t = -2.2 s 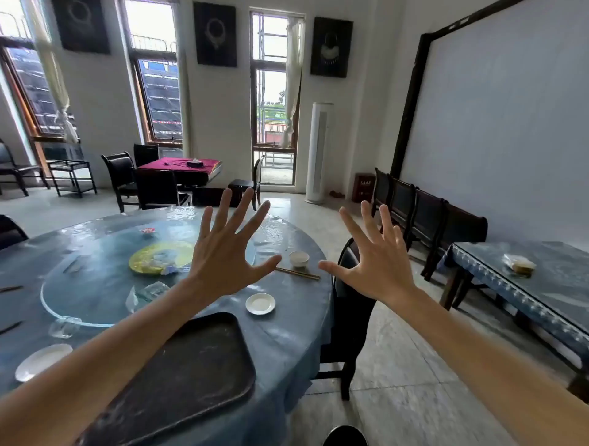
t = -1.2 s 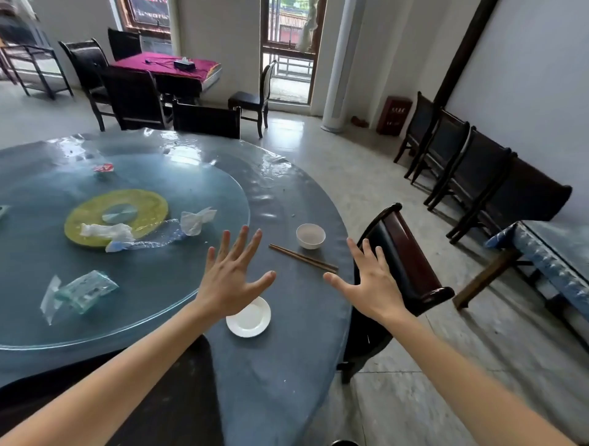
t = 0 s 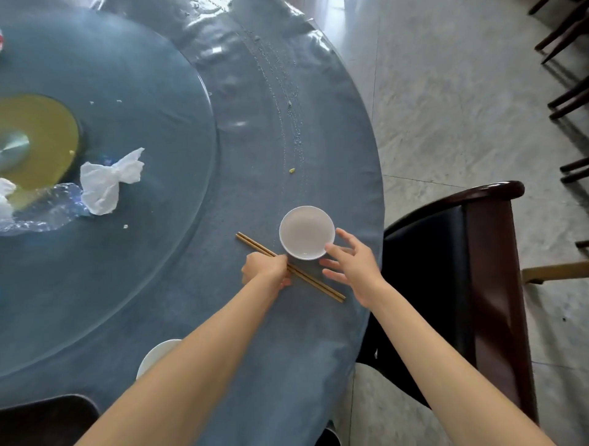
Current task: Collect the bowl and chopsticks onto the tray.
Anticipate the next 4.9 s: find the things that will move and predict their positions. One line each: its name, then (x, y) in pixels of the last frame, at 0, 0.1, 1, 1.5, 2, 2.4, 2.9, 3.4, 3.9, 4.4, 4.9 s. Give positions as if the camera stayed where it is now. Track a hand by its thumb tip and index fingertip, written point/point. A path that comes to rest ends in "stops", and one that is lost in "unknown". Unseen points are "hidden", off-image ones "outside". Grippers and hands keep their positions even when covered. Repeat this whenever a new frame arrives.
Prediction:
white bowl: (306, 233) (307, 233) (316, 260) (212, 400) outside outside outside outside outside outside outside
wooden chopsticks: (290, 267) (290, 266) (261, 299) outside outside outside outside hidden hidden outside outside
left hand: (287, 258)/(285, 268) (287, 259)/(286, 269) (256, 296)/(260, 300) outside outside outside unknown
right hand: (325, 244)/(336, 230) (324, 244)/(333, 230) (334, 275)/(339, 256) (241, 416)/(247, 385) outside outside outside unknown

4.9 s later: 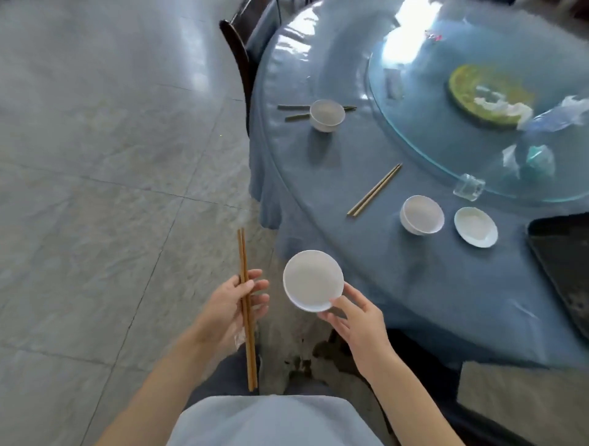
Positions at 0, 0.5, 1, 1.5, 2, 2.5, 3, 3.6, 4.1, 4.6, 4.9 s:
white bowl: (313, 280) (412, 222) (433, 207) (426, 212) (423, 218) (422, 211) (379, 150) (334, 110) (331, 117) (329, 112) (332, 122)
white bowl: (421, 215) (421, 215) hidden hidden hidden hidden hidden (328, 115) hidden hidden hidden
wooden chopsticks: (247, 309) (315, 216) (367, 187) (378, 188) (382, 187) (374, 179) (326, 100) (301, 98) (313, 102) stops
left hand: (253, 283)/(263, 275) (331, 202)/(336, 203) (375, 182)/(376, 184) (389, 180)/(383, 179) (389, 189)/(381, 182) (387, 170)/(385, 176) (345, 88)/(341, 93) (307, 97)/(303, 99) (319, 104)/(312, 103) (315, 108)/(314, 103) (313, 109)/(311, 106)
right hand: (329, 293)/(336, 280) (417, 242)/(425, 234) (441, 223)/(446, 214) (434, 228)/(446, 219) (432, 230)/(436, 224) (431, 224)/(438, 210) (387, 163)/(394, 152) (340, 118)/(350, 112) (337, 125)/(346, 120) (329, 117)/(341, 118) (332, 129)/(342, 127)

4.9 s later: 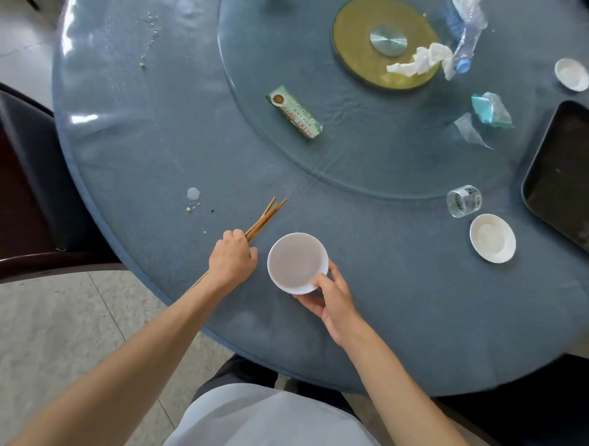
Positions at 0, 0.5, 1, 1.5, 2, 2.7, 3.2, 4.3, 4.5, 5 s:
white bowl: (297, 263) (388, 334) outside outside outside outside outside outside outside outside
wooden chopsticks: (237, 246) (299, 307) outside outside outside outside outside outside outside outside
left hand: (247, 247)/(241, 247) (310, 278)/(304, 289) outside outside outside outside outside outside outside outside
right hand: (312, 282)/(312, 258) (393, 357)/(398, 331) outside outside outside outside outside outside/(576, 183) outside/(569, 184) outside

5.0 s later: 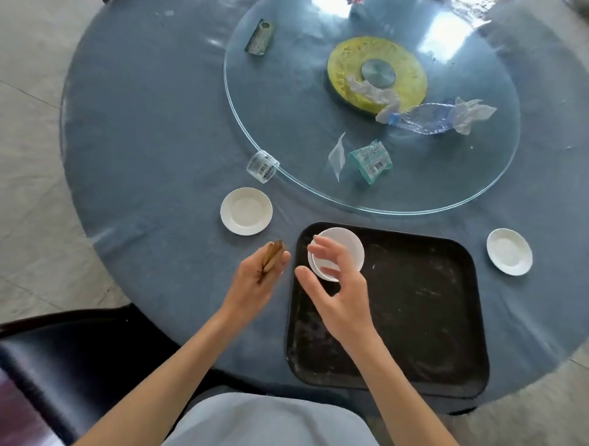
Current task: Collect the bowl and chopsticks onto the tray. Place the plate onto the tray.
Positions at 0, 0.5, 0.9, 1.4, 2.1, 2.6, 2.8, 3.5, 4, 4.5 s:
wooden chopsticks: (271, 259) (271, 260) (311, 289) (383, 318) (362, 313) (360, 309) stops
small white plate: (246, 211) (246, 211) (246, 211) (246, 211) (246, 211) (246, 211) (246, 211) (246, 211) (246, 212) (296, 186)
left hand: (285, 250)/(276, 270) (277, 260)/(275, 271) (327, 288)/(332, 300) (404, 312)/(409, 317) (360, 317)/(343, 291) (359, 311)/(349, 289) (362, 314)/(349, 288) (227, 218)/(209, 206) (222, 221)/(224, 208) (270, 189)/(272, 175)
right hand: (300, 269)/(313, 242) (246, 255)/(262, 265) (306, 277)/(308, 264) (391, 285)/(385, 285) (371, 299)/(375, 281) (366, 312)/(370, 288) (370, 312)/(372, 289) (307, 197)/(307, 183) (272, 212)/(269, 203) (323, 194)/(327, 182)

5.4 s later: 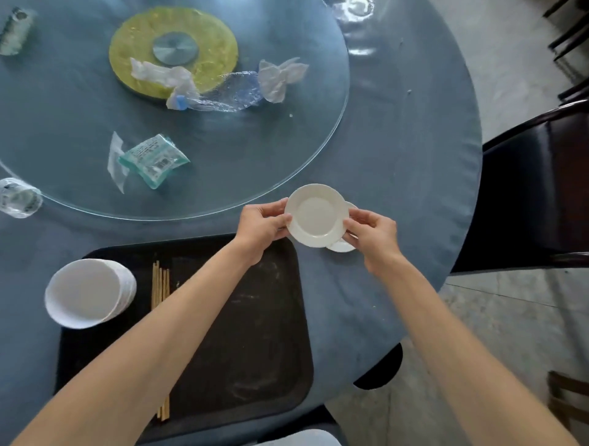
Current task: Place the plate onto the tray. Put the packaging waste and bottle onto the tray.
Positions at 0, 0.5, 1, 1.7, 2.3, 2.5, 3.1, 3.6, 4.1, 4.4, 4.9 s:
small white plate: (317, 215) (341, 227) (340, 223) (188, 244) (104, 377) (110, 379) stops
small white plate: (341, 234) (342, 228) (340, 225) (189, 246) (104, 380) (109, 381) hidden hidden hidden hidden hidden
teal snack wrapper: (155, 160) (155, 160) (155, 160) (155, 160) (155, 160) (155, 160) (155, 160) (155, 160) (166, 170) (234, 239) (253, 267)
clear plastic wrapper scrap: (117, 161) (117, 161) (117, 161) (117, 161) (117, 161) (117, 161) (117, 161) (117, 161) (135, 168) (202, 245) (213, 263)
left hand: (290, 221)/(288, 206) (322, 227)/(320, 215) (319, 226)/(314, 212) (150, 256)/(144, 235) (68, 406)/(60, 388) (71, 406)/(69, 391) (18, 382)/(52, 387) (85, 173)/(79, 150) (130, 187)/(137, 183) (185, 267)/(188, 264) (88, 215)/(78, 195)
right hand: (345, 225)/(345, 216) (366, 237)/(367, 229) (365, 231)/(366, 225) (228, 243)/(226, 231) (134, 360)/(130, 351) (140, 360)/(145, 346) (133, 337)/(124, 355) (145, 171)/(163, 141) (157, 189)/(154, 151) (205, 260)/(222, 216) (154, 233)/(170, 203)

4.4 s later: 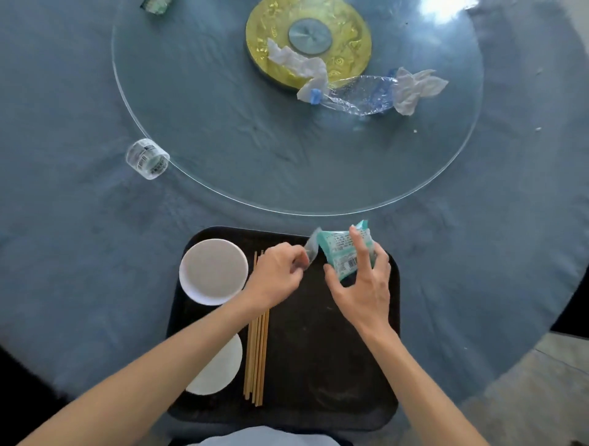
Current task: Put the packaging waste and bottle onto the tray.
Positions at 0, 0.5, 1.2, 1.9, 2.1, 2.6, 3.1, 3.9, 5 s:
teal snack wrapper: (346, 249) (346, 277) stops
clear plastic wrapper scrap: (311, 246) (312, 263) stops
small clear plastic cup: (147, 158) (147, 158) (162, 160) (300, 290) (295, 295) (300, 302) stops
long crumpled white tissue: (301, 66) (301, 66) (301, 66) (301, 66) (301, 66) (301, 66) (305, 76) (315, 201) (323, 318)
crumpled white tissue: (416, 89) (416, 89) (416, 89) (416, 89) (416, 89) (416, 89) (415, 87) (387, 207) (358, 330)
left hand: (301, 268)/(305, 266) (234, 199)/(227, 177) (159, 168)/(145, 147) (296, 310)/(302, 278) (297, 318)/(299, 276) (322, 125)/(330, 64) (302, 84)/(314, 75) (308, 205)/(316, 191) (327, 286)/(334, 236)
right hand: (327, 268)/(356, 229) (292, 232)/(309, 205) (170, 156)/(153, 138) (308, 298)/(311, 269) (298, 309)/(304, 277) (399, 127)/(415, 89) (400, 105)/(399, 94) (378, 212)/(389, 187) (373, 281)/(386, 254)

